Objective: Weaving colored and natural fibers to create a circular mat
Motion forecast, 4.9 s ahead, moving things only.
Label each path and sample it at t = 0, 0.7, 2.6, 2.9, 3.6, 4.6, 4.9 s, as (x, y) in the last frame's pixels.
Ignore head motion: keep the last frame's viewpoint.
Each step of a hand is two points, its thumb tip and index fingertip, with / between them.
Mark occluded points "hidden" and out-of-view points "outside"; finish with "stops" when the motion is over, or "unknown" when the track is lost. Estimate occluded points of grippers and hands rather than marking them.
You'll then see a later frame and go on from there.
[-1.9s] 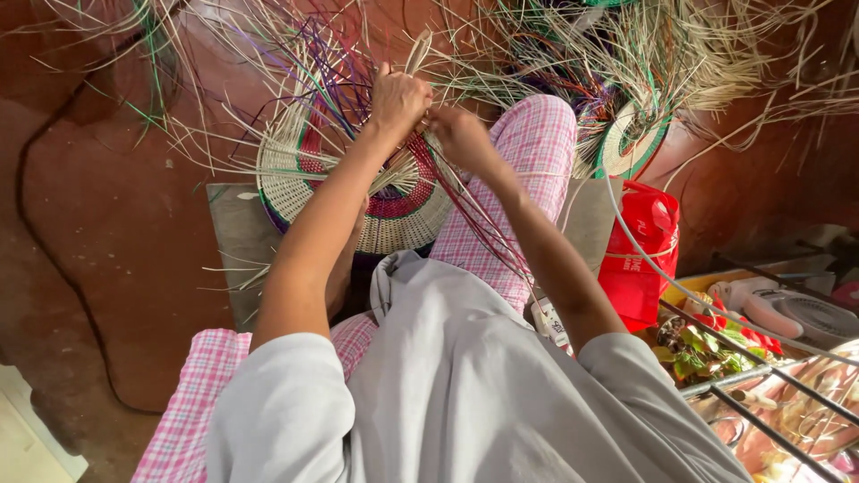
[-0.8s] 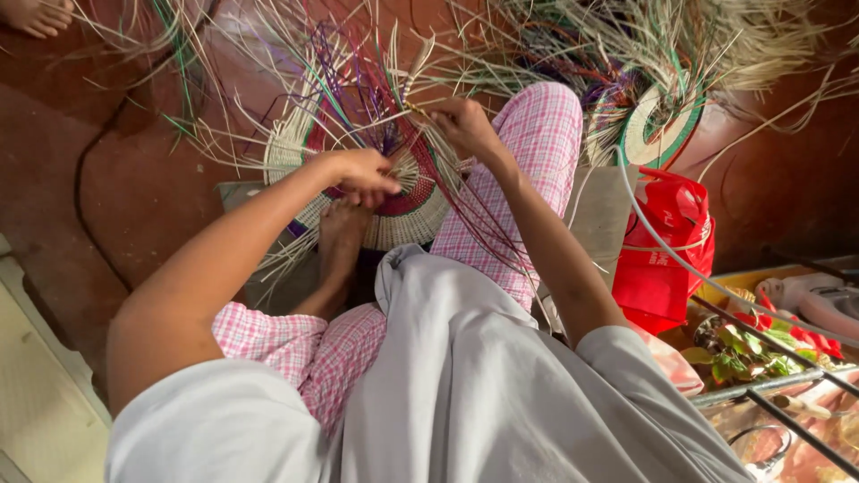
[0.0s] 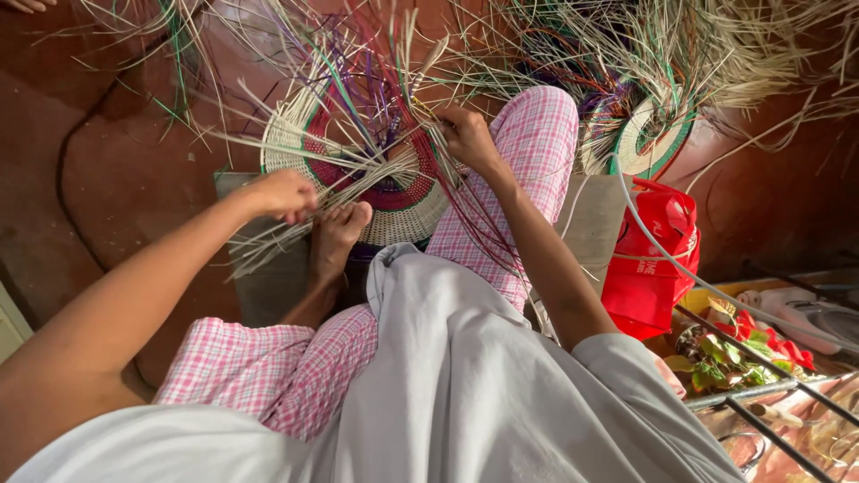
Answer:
left hand: (315, 201)/(315, 212) (337, 218)/(332, 222) unknown
right hand: (438, 132)/(432, 121) (438, 129)/(436, 132) (444, 135)/(440, 136) (426, 168)/(406, 147) (403, 126)/(413, 125) (408, 167)/(415, 119) (409, 164)/(420, 113)

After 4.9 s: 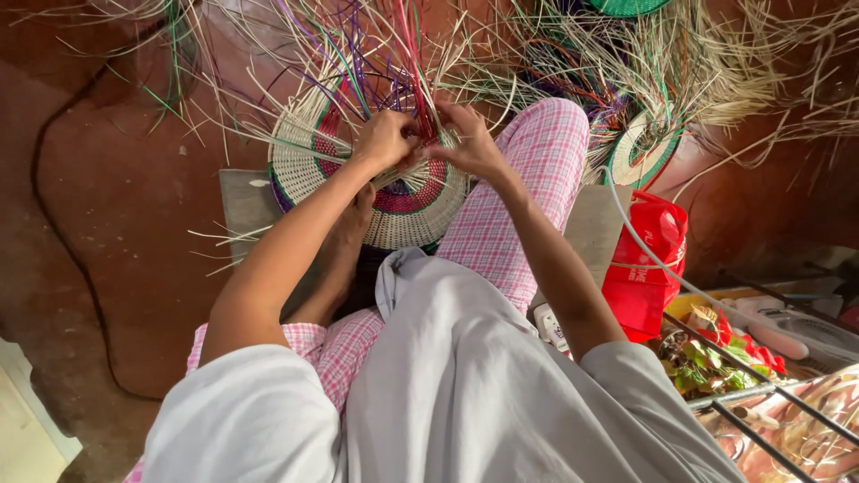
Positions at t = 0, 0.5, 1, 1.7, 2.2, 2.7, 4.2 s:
left hand: (420, 145)/(422, 140) (410, 143)/(410, 146) (424, 139)/(414, 145) (427, 144)/(412, 144) (425, 140)/(413, 143) (439, 143)/(429, 155) (424, 130)/(420, 137)
right hand: (423, 160)/(436, 109) (429, 133)/(432, 125) (438, 120)/(443, 119) (431, 127)/(439, 130) (450, 127)/(452, 126) (436, 123)/(441, 119) (441, 132)/(448, 131)

